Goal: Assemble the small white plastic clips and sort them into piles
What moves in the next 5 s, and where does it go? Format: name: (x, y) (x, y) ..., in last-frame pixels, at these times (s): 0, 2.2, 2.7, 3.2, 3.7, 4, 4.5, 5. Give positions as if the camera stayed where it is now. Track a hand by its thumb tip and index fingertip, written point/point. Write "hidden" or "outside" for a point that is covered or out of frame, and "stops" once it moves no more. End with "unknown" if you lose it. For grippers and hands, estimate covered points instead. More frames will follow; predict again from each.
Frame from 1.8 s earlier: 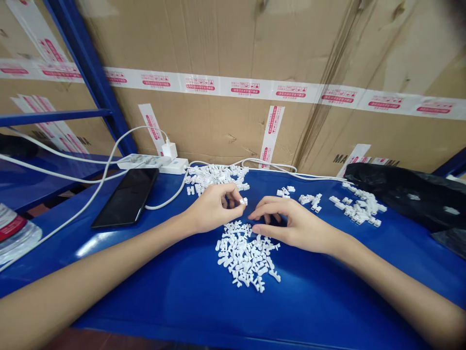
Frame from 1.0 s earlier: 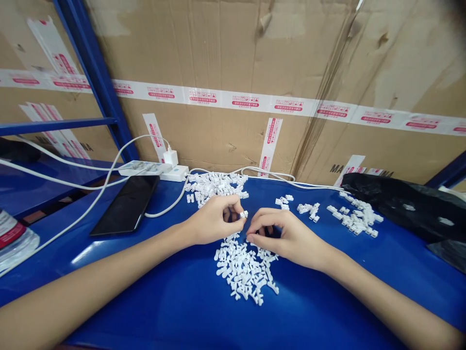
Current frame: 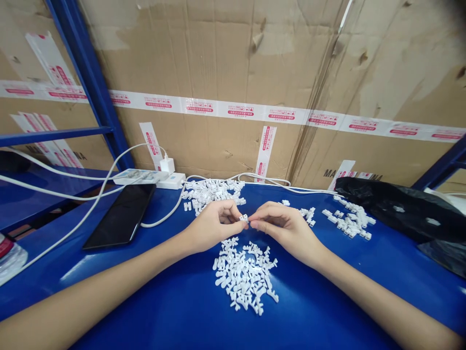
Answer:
right hand: (252, 222)/(250, 224) (96, 234)/(124, 260) unknown

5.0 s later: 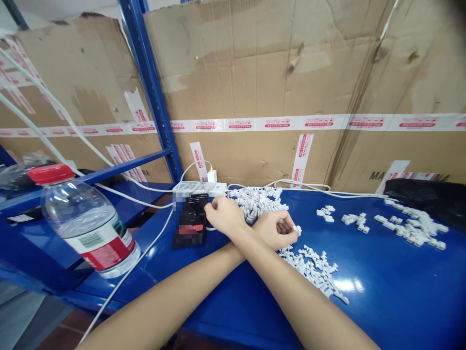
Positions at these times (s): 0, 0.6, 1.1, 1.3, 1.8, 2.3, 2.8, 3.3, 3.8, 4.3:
right hand: (210, 206)/(209, 214) (210, 214)/(200, 201) (209, 216)/(201, 197) (209, 217)/(201, 197) (209, 218)/(202, 197) (209, 219)/(200, 201) (208, 220)/(199, 203) (210, 219)/(200, 207) (212, 217)/(200, 213) (212, 215)/(202, 207)

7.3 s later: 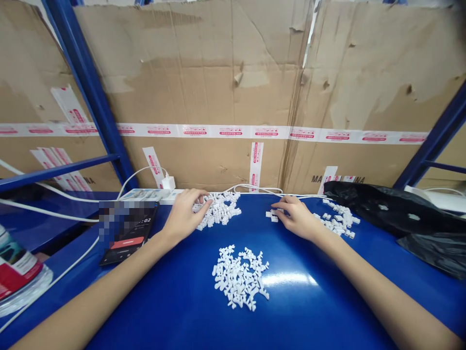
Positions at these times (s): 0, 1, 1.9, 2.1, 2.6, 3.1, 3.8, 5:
white plastic clip: hidden (254, 215) (251, 224) (250, 224) (251, 223) (248, 226) (247, 229) (244, 234)
tiny white clip insert: hidden (250, 253) (243, 237) (241, 227) (240, 227) (240, 228) (240, 231) hidden
left hand: (211, 202)/(210, 199) (252, 255)/(249, 255) (245, 238)/(245, 238) (241, 227)/(239, 230) (239, 228)/(244, 226) (240, 229)/(244, 225) (242, 233)/(241, 228) (241, 236)/(243, 230)
right hand: (276, 210)/(271, 208) (255, 218)/(254, 222) (247, 230)/(247, 226) (247, 231)/(245, 227) (249, 227)/(244, 223) (245, 231)/(245, 225) (242, 237)/(242, 228) (240, 242)/(241, 237)

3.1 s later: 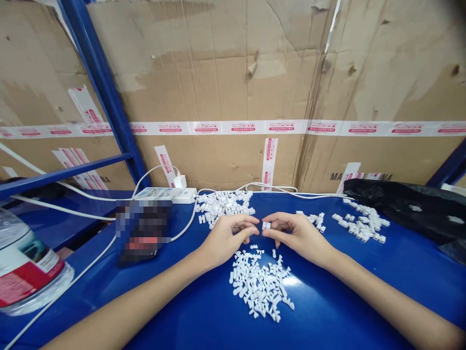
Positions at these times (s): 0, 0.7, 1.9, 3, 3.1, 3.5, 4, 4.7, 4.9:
white plastic clip: (266, 227) (265, 230) (261, 236) (258, 229) (255, 226) (253, 230) (257, 232) (255, 227) (255, 229)
tiny white clip insert: hidden hidden hidden hidden hidden (258, 251) (260, 249) (266, 236) (267, 229)
right hand: (264, 233)/(261, 226) (260, 239)/(260, 229) (258, 244)/(258, 238) (263, 241)/(253, 226) (264, 236)/(257, 227) (262, 253)/(257, 257) (266, 253)/(262, 256) (264, 240)/(262, 240) (264, 238)/(263, 230)

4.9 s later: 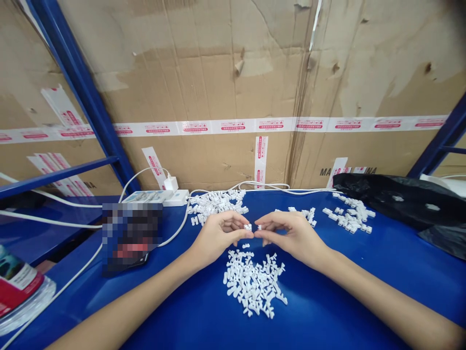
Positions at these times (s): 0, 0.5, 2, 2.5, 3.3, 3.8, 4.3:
white plastic clip: (248, 227) (250, 234) (254, 243) (253, 243) (251, 242) (234, 216) hidden
left hand: (254, 234)/(249, 226) (256, 241)/(246, 233) (256, 255)/(247, 253) (258, 255)/(248, 252) (257, 253)/(260, 243) (237, 219)/(240, 216) (223, 208)/(226, 208)
right hand: (256, 236)/(255, 229) (255, 241)/(248, 226) (257, 245)/(241, 222) (258, 244)/(243, 214) (259, 243)/(242, 216) (274, 216)/(267, 210) (278, 214)/(275, 216)

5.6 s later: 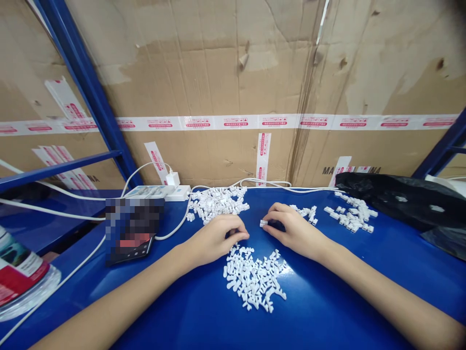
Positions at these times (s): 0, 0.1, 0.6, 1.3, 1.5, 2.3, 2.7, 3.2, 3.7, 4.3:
white plastic clip: (263, 224) (262, 222) (253, 230) (250, 233) (250, 234) (250, 236) (251, 229) (250, 227) (240, 220) (246, 225)
tiny white clip insert: (247, 233) (247, 227) (247, 224) (248, 229) (248, 230) hidden hidden hidden hidden hidden
left hand: (248, 236)/(246, 240) (247, 228)/(245, 233) (244, 224)/(251, 226) (249, 231)/(251, 230) (250, 231)/(249, 231) (249, 238)/(251, 235) (253, 229)/(252, 232) (253, 226)/(249, 224) (242, 221)/(242, 219) (247, 224)/(252, 219)
right hand: (264, 226)/(261, 225) (264, 225)/(261, 225) (257, 234)/(250, 232) (251, 237)/(244, 232) (250, 238)/(244, 235) (249, 241)/(245, 237) (252, 232)/(248, 227) (256, 230)/(245, 217) (252, 248)/(246, 248) (254, 246)/(251, 250)

